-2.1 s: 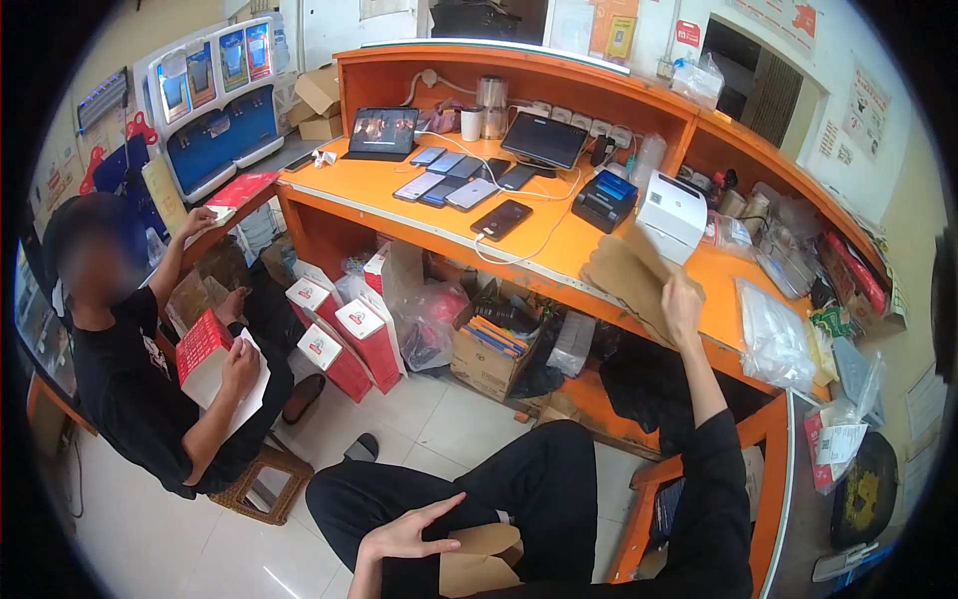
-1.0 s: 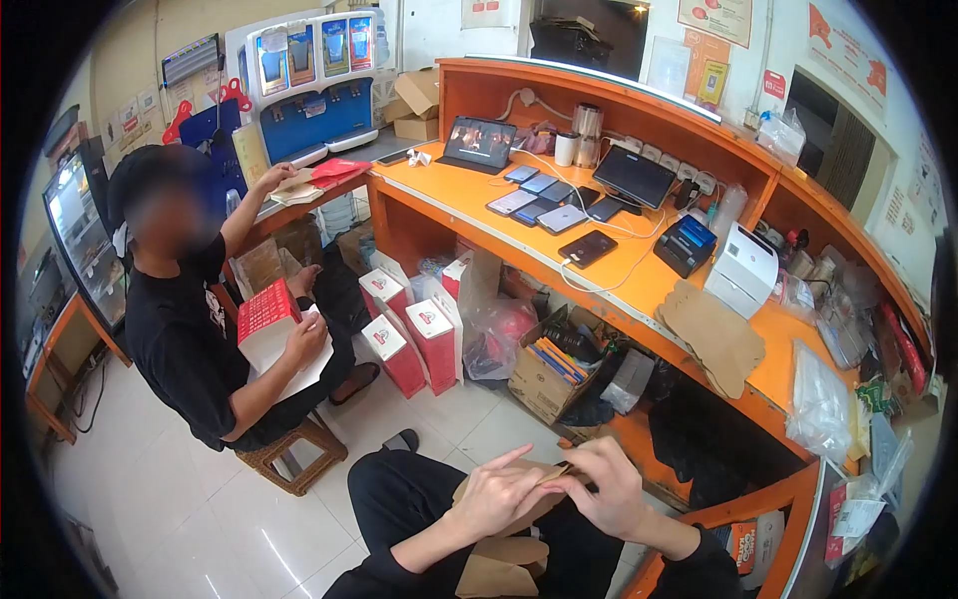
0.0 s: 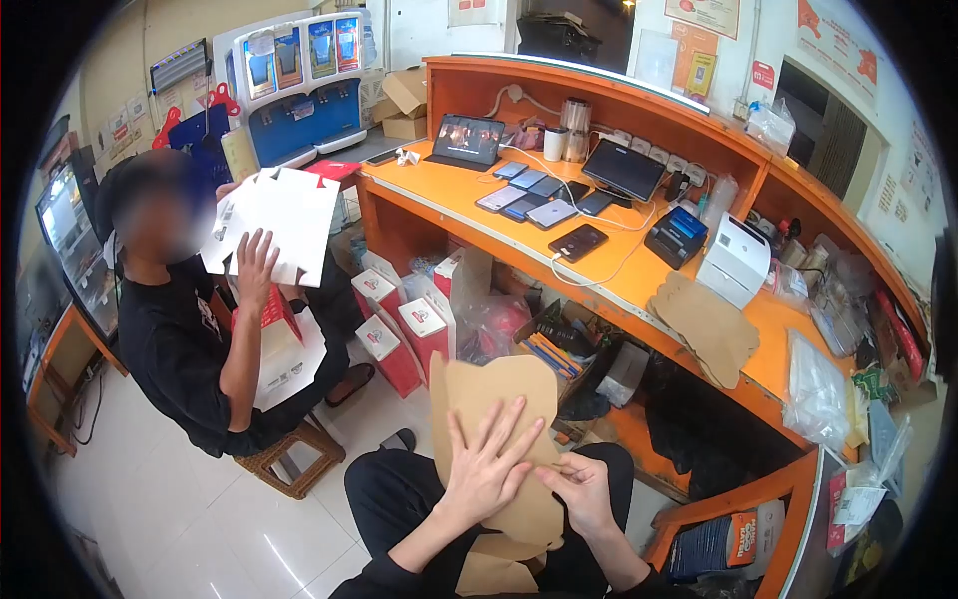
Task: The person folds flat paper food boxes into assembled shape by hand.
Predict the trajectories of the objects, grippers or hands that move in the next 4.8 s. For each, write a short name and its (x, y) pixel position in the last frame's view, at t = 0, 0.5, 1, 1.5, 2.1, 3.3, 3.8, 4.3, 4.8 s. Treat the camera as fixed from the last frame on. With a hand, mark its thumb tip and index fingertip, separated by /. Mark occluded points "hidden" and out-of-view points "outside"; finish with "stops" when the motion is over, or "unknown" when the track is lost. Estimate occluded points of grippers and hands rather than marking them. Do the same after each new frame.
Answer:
brown paper food box: (498, 442) (515, 485) (524, 446) (503, 423) (484, 453) (480, 414) (510, 422) (510, 481) (501, 474)
left hand: (528, 462)/(537, 419) (541, 480)/(545, 461) (520, 458)/(536, 434) (524, 451)/(502, 406) (533, 469)/(536, 449) (426, 410)/(439, 419) (466, 446)/(436, 415) (487, 466)/(514, 453) (499, 474)/(501, 459)
right hand: (540, 473)/(538, 475) (541, 477)/(545, 472) (535, 467)/(567, 427) (542, 462)/(539, 453) (534, 463)/(542, 454) (570, 447)/(591, 429) (553, 443)/(572, 401) (542, 455)/(527, 437) (539, 482)/(512, 462)

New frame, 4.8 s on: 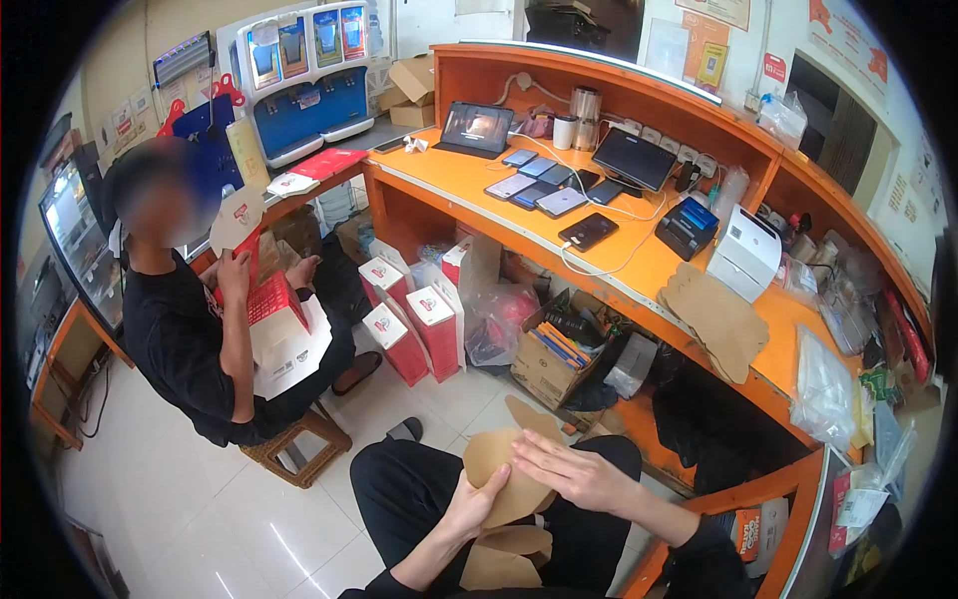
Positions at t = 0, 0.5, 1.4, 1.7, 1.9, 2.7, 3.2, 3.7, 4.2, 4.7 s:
brown paper food box: (509, 467) (519, 466) (520, 447) (513, 430) (517, 456) (492, 469) (531, 470) (510, 463) (487, 435) (502, 470)
left hand: (507, 467)/(509, 451) (519, 466)/(519, 444) (506, 452)/(513, 433) (478, 502)/(493, 461) (511, 485)/(518, 468) (491, 506)/(513, 495) (535, 544)/(540, 531) (447, 504)/(506, 464) (500, 483)/(502, 462) (489, 491)/(523, 481)
right hand: (547, 476)/(520, 455) (562, 470)/(537, 455) (538, 497)/(523, 486) (560, 505)/(568, 490) (559, 496)/(565, 484) (545, 507)/(556, 468) (561, 479)/(542, 440) (551, 500)/(562, 485) (544, 479)/(559, 477) (536, 496)/(549, 453)

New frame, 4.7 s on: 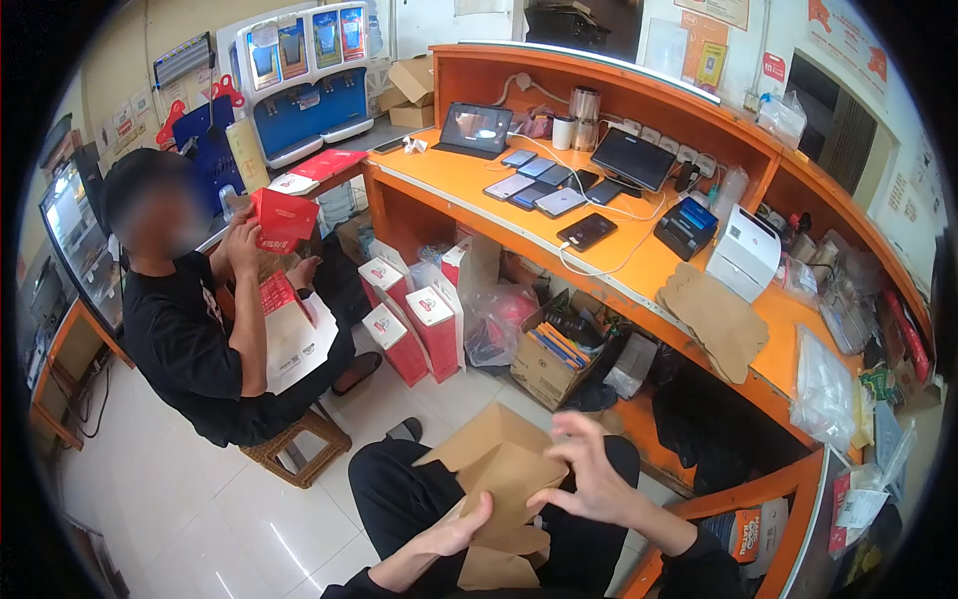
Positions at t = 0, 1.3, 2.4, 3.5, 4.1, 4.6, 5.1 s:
brown paper food box: (498, 470) (534, 550) (535, 447) (618, 450) (600, 494) (563, 456) (523, 415)
stack of folded brown paper boxes: (503, 562) (503, 562) (503, 562) (503, 562) (512, 489) (505, 452) (495, 423)
left hand: (485, 491)/(520, 481) (526, 548)/(539, 534) (503, 497)/(509, 438) (477, 566)/(518, 509) (501, 529)/(518, 458) (493, 447)/(475, 398) (478, 418)/(455, 377)
right hand: (532, 496)/(545, 453) (581, 537)/(557, 537) (556, 500)/(571, 395) (605, 472)/(613, 422) (558, 520)/(565, 476) (520, 504)/(505, 465) (491, 454)/(477, 419)

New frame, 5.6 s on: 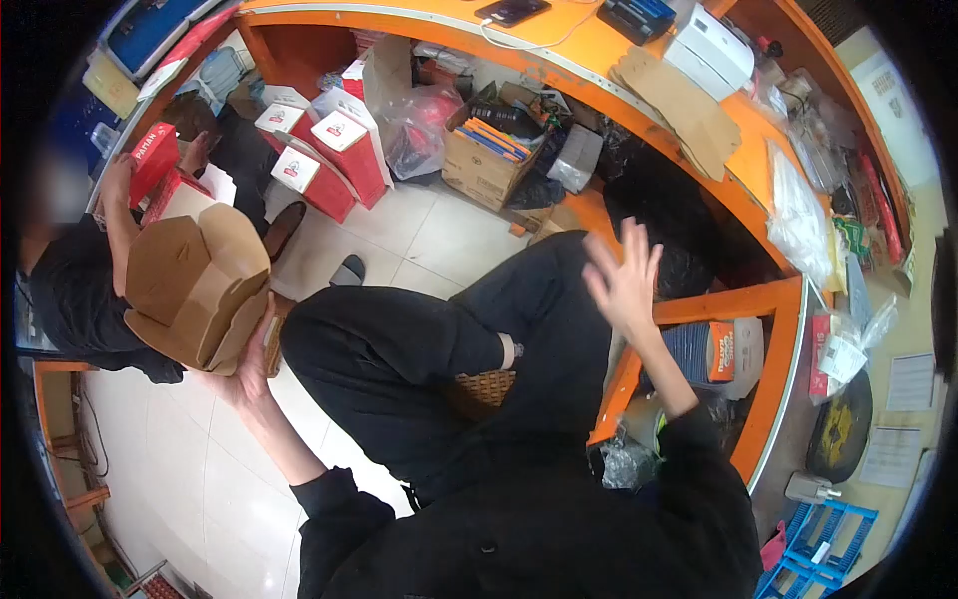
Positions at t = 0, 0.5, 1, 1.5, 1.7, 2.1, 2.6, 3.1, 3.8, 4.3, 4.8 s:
brown paper food box: (198, 285) (187, 322) (177, 349) (210, 345) (222, 349) (237, 338) (238, 332) (245, 329) (233, 344) (228, 348) (224, 352)
stack of folded brown paper boxes: (210, 316) (207, 353) (192, 377) (231, 371) (243, 376) (259, 366) (259, 360) (266, 357) (252, 372) (248, 376) (243, 379)
left hand: (172, 342)/(196, 298) (182, 372)/(193, 324) (177, 396)/(190, 351) (184, 412)/(204, 348) (201, 412)/(218, 351) (208, 401)/(229, 343) (209, 393)/(231, 336) (215, 392)/(239, 336) (211, 404)/(234, 348) unknown
right hand: (594, 273)/(605, 238) (408, 358)/(409, 330) (406, 371)/(407, 342) (465, 372)/(481, 355) (422, 360)/(433, 351) (403, 296)/(403, 297) (474, 285)/(472, 259) (435, 356)/(445, 315) (441, 388)/(463, 344) (522, 367)/(507, 353) (516, 369)/(508, 357)

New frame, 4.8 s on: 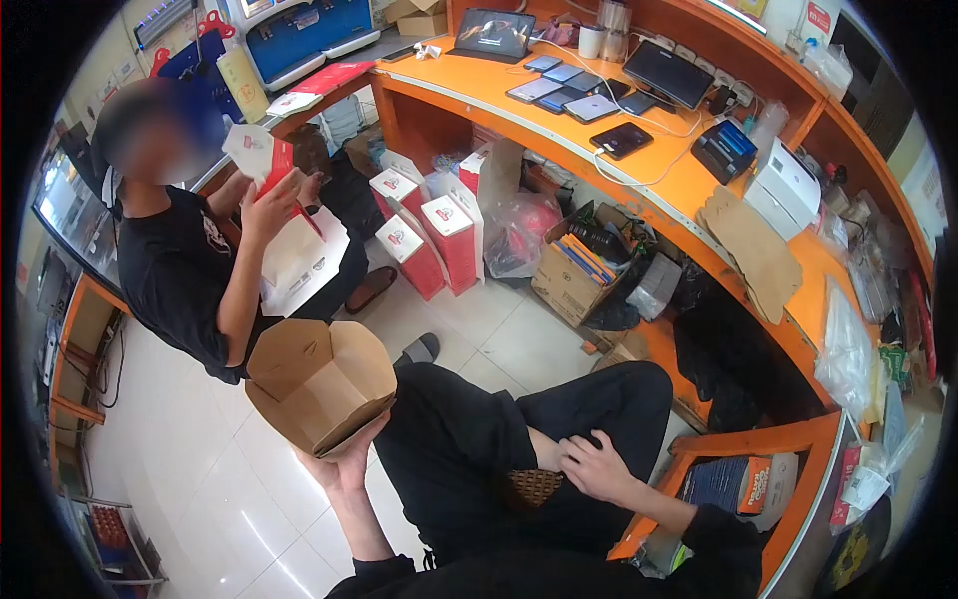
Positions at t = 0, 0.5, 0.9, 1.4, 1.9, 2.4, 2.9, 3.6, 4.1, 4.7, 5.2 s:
brown paper food box: (320, 383) (325, 382) (343, 369) (299, 390) (331, 378) (389, 382) (413, 421) (366, 426) (278, 493) (294, 490) (295, 491)
stack of folded brown paper boxes: (331, 412) (337, 410) (352, 398) (310, 419) (342, 406) (395, 402) (422, 411) (383, 420) (300, 477) (318, 477) (320, 478)
left hand: (288, 425)/(320, 383) (296, 420)/(333, 383) (308, 402)/(349, 368) (281, 426)/(313, 381) (303, 410)/(342, 370) (357, 359)/(403, 330) (379, 368)/(408, 344) (344, 384)/(371, 347) (255, 449)/(262, 420) (279, 445)/(290, 410) (281, 434)/(284, 410)
right hand: (568, 472)/(565, 460) (656, 391)/(662, 370) (635, 469)/(630, 439) (465, 456)/(450, 426) (534, 389)/(541, 362) (494, 424)/(495, 400) (495, 424)/(493, 401) (500, 419)/(504, 395) (375, 436)/(368, 409) (441, 410)/(450, 378) (460, 437)/(446, 400)

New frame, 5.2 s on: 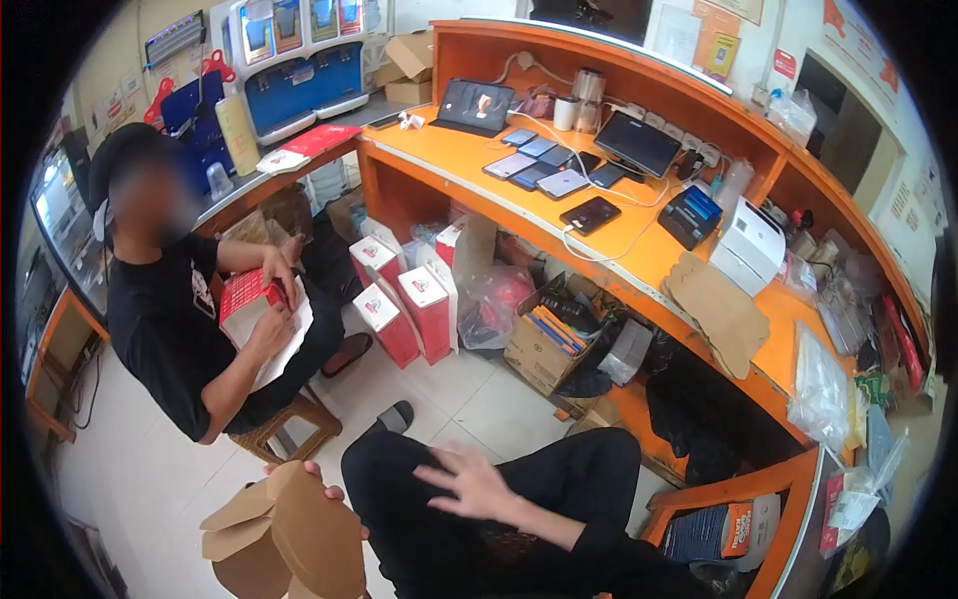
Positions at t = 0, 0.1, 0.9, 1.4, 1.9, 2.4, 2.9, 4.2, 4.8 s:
brown paper food box: (278, 542) (273, 546) (279, 542) (269, 549) (278, 548) (288, 547) (298, 545) (245, 534) (248, 521)
stack of folded brown paper boxes: (302, 532) (297, 537) (301, 532) (293, 539) (302, 537) (312, 535) (322, 533) (263, 519) (266, 507)
left hand: (265, 489)/(270, 468) (259, 495)/(261, 473) (256, 504)/(268, 463) (247, 509)/(252, 475) unknown
right hand: (434, 501)/(421, 467) (477, 474)/(487, 453) (396, 594)/(382, 577) (383, 560)/(370, 545) (401, 565)/(377, 549) outside (424, 561)/(396, 539) (491, 431)/(496, 407) (488, 502)/(480, 475)

